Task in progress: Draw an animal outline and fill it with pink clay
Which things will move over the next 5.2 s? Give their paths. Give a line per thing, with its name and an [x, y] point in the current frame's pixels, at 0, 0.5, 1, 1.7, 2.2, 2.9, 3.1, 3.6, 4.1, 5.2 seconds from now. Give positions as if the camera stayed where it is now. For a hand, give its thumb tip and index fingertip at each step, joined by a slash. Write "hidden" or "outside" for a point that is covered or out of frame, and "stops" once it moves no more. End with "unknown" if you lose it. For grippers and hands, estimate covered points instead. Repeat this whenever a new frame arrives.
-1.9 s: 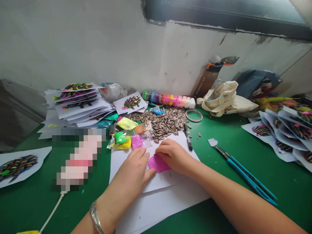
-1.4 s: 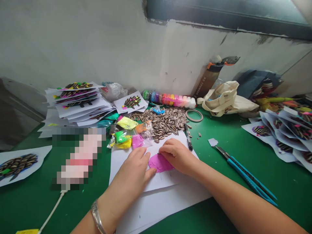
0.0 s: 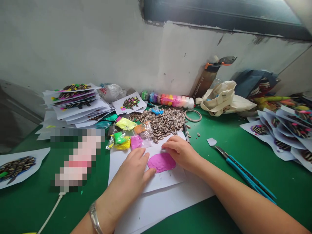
right hand: [167, 147]/[160, 150] [169, 144]/[163, 146] [179, 150]/[167, 147] [183, 160]/[172, 158] [183, 160]/[172, 161] [177, 159]/[168, 158] [176, 159]/[166, 157] [176, 159]/[164, 157] [174, 159]/[164, 157] [171, 161]/[160, 158]

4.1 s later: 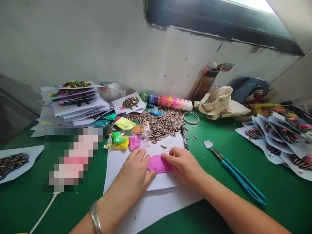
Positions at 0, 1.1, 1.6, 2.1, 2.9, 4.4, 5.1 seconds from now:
right hand: [171, 160]/[162, 158] [169, 161]/[157, 159] [168, 162]/[156, 158] [171, 158]/[157, 152] [167, 146]/[162, 147] [167, 152]/[162, 156] [163, 152]/[158, 157]

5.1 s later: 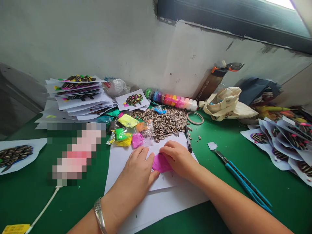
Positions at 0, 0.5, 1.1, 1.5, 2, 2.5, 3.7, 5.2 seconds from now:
right hand: [165, 151]/[160, 156] [164, 153]/[161, 156] [176, 147]/[167, 147] [177, 156]/[166, 158] [187, 166]/[171, 163] [185, 170]/[171, 167] [186, 165]/[174, 163] [180, 165]/[168, 163]

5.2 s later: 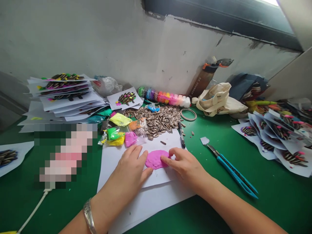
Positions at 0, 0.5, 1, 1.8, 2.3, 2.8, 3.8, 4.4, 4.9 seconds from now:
right hand: [173, 162]/[162, 160] [164, 178]/[159, 164] [168, 181]/[162, 166] [171, 181]/[163, 169] [173, 178]/[165, 170] [174, 176]/[167, 170] [173, 175]/[165, 163] [173, 176]/[167, 168] [174, 176]/[168, 167]

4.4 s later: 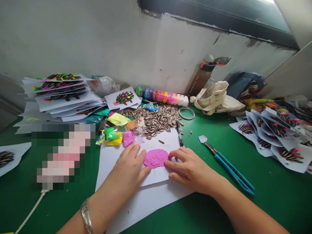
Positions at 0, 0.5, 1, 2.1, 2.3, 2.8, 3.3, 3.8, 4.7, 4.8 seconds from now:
right hand: [171, 175]/[165, 167] [172, 174]/[166, 166] [171, 175]/[164, 160] [163, 174]/[159, 152] [163, 171]/[159, 153] [161, 170]/[158, 150] [163, 166]/[161, 145] [164, 166]/[161, 150] [159, 189]/[151, 163] [158, 189]/[151, 162]

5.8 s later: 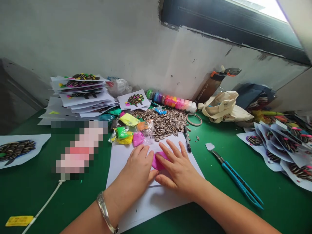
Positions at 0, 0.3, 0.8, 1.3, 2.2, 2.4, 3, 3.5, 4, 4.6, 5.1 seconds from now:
left hand: [154, 168]/[156, 158] [154, 168]/[156, 156] [154, 168]/[155, 155] [157, 169]/[155, 155] [156, 167]/[155, 153] [155, 169]/[155, 158] [154, 171]/[156, 160] [155, 173]/[156, 158] [158, 178]/[155, 155] stops
right hand: [157, 178]/[155, 156] [157, 177]/[154, 155] [157, 172]/[156, 154] [159, 168]/[157, 151] [178, 147]/[173, 141] [176, 147]/[172, 142] [173, 144]/[171, 144] [174, 145]/[170, 147] stops

